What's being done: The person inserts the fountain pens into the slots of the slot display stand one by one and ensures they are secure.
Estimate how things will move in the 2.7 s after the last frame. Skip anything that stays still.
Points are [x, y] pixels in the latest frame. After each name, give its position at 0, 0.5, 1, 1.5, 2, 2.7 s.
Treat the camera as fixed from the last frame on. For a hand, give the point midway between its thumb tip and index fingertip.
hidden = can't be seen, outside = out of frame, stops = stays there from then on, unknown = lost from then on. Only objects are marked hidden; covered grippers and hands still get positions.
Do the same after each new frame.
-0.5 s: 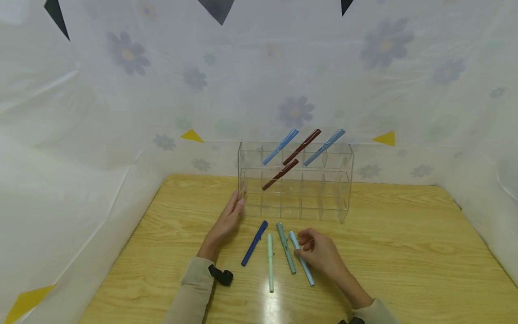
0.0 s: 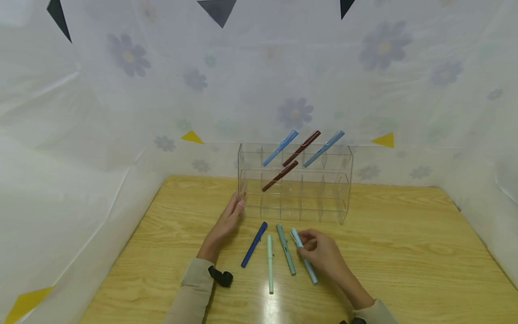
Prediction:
pale blue fountain pen: [304, 257] [309, 247] [309, 238] [312, 222] [314, 200] [313, 176]
right hand: [300, 244] [306, 229] [308, 219] [316, 202] [323, 182] [325, 159]

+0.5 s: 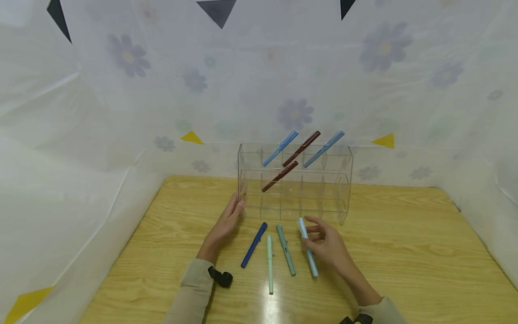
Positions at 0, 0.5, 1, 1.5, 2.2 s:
pale blue fountain pen: [308, 248] [309, 239] [312, 222] [314, 201] [313, 177]
right hand: [306, 230] [308, 219] [316, 202] [323, 182] [324, 160]

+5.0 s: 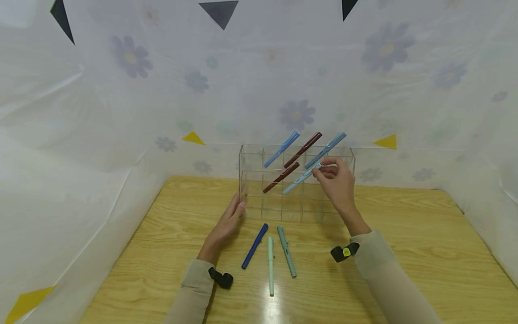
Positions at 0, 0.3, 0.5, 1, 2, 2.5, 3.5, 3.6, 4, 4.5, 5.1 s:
teal green fountain pen: [287, 252] [287, 252] [287, 252] [287, 252] [287, 252] [287, 252] [287, 252] [286, 251] [287, 250] [296, 236] [306, 226]
right hand: [320, 166] [325, 167] [327, 170] [330, 184] [317, 209] [305, 218] [284, 242] [283, 244] [287, 245] [292, 233] [302, 219]

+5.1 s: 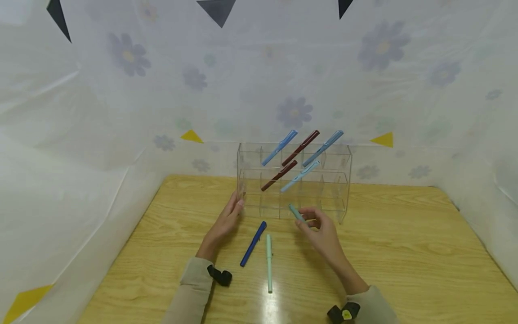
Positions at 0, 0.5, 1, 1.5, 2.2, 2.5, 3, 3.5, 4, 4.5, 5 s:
teal green fountain pen: [304, 224] [314, 220] [327, 194] [334, 173] [328, 164] [324, 169] [319, 175] stops
right hand: [300, 217] [312, 205] [334, 176] [345, 157] [343, 152] [338, 157] [335, 162] [338, 164] [341, 166] [341, 173] [327, 190]

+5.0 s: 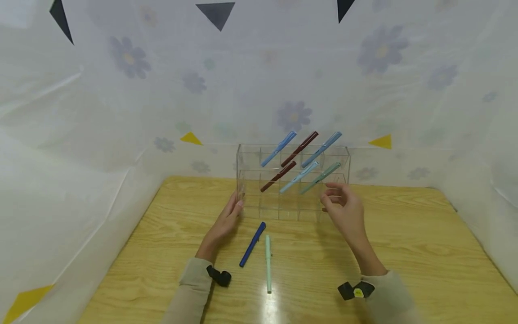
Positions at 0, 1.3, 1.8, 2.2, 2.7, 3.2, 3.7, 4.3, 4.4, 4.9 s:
pale mint fountain pen: [269, 264] [269, 264] [269, 264] [269, 265] [274, 260] [281, 245] [279, 235] [285, 222] [285, 219] [280, 203]
right hand: [326, 190] [277, 230] [267, 243] [267, 251] [270, 252] [272, 240] [276, 228] [285, 206] [286, 203] [288, 184]

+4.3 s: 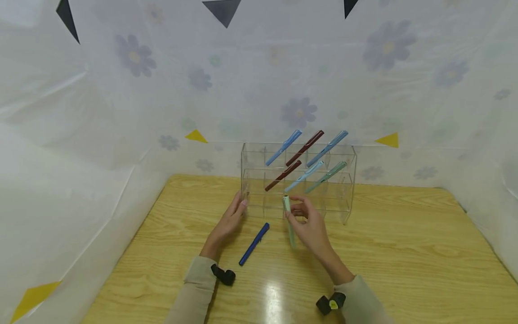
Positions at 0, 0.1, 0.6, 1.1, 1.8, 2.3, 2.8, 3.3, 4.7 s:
pale mint fountain pen: [290, 221] [290, 219] [285, 202] [284, 186] [282, 192] [280, 200] stops
right hand: [289, 205] [291, 202] [293, 184] [295, 172] [297, 182] [292, 189] [297, 191] [302, 191] [265, 226]

